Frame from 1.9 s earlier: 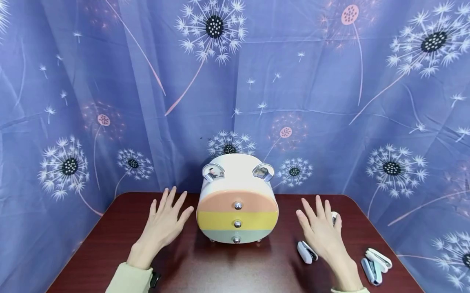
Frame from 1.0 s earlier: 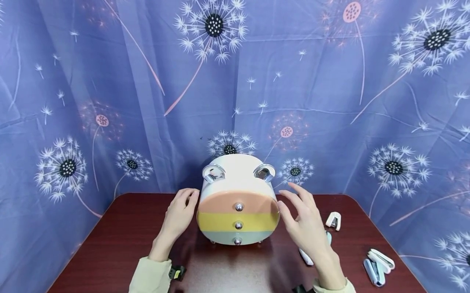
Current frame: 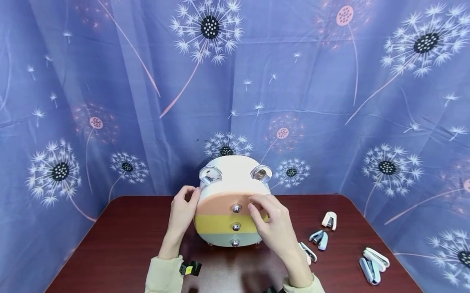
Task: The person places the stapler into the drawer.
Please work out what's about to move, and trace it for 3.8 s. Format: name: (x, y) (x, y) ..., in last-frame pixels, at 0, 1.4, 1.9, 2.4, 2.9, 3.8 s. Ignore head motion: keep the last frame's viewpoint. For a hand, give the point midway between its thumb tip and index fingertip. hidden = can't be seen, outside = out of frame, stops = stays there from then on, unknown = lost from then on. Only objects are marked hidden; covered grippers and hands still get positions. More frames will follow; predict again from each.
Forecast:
peach drawer with silver knob: (236, 204) (235, 204) (236, 208) (238, 219) (238, 229) (237, 237)
right hand: (253, 202) (237, 210) (239, 216) (241, 232) (241, 245) (240, 261)

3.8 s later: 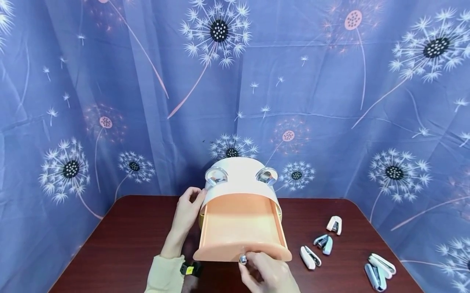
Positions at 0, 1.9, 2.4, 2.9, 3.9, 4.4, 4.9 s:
pale pink mini stapler: hidden hidden hidden hidden (303, 226) (267, 216) (243, 220)

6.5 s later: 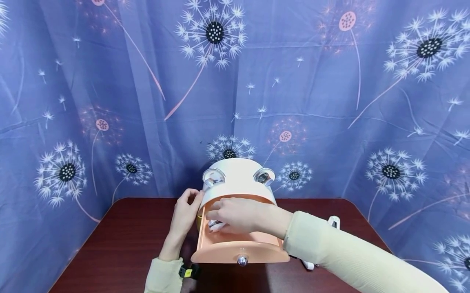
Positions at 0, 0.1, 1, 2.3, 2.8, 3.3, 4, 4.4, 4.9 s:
blue mini stapler: (374, 276) (374, 276) (374, 276) (374, 276) (374, 276) (372, 273) (369, 272) (364, 273) (364, 270)
right hand: (213, 226) (214, 226) (258, 187) (375, 251) (372, 266) (368, 270) (368, 270) (366, 269) (364, 266)

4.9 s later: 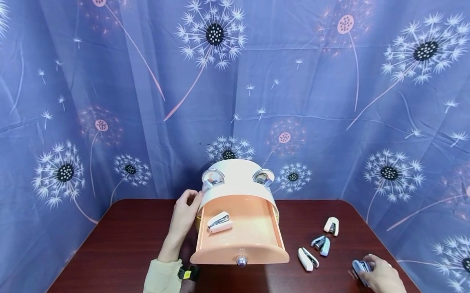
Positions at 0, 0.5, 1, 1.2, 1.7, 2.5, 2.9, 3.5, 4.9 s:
blue mini stapler: (362, 270) (357, 251) (335, 234) (325, 228) (283, 211) (246, 214) (241, 216) stops
right hand: (363, 267) (359, 248) (338, 231) (326, 225) (282, 210) (243, 214) (239, 214) (239, 214) (310, 214)

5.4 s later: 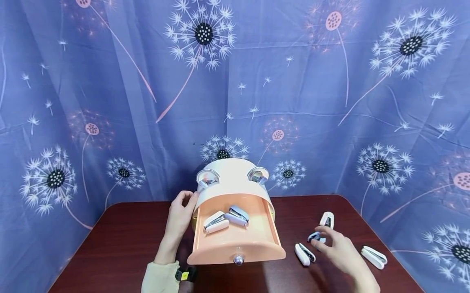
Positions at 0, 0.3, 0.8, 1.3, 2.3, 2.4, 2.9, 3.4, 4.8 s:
white mini stapler: (305, 254) (305, 254) (303, 253) (301, 252) (310, 227) (310, 224) (291, 219) (263, 222) (245, 233)
right hand: (314, 234) (308, 249) (303, 255) (303, 254) (312, 227) (312, 223) (295, 220) (266, 222) (250, 233)

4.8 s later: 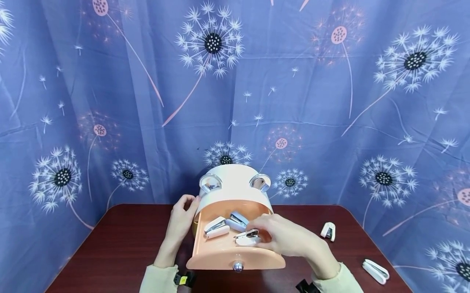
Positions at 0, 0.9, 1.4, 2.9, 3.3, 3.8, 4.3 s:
peach drawer with silver knob: (236, 247) (236, 247) (236, 247) (236, 237) (236, 227) (235, 219) (234, 213)
right hand: (251, 239) (267, 239) (251, 264) (237, 253) (236, 238) (236, 228) (234, 218)

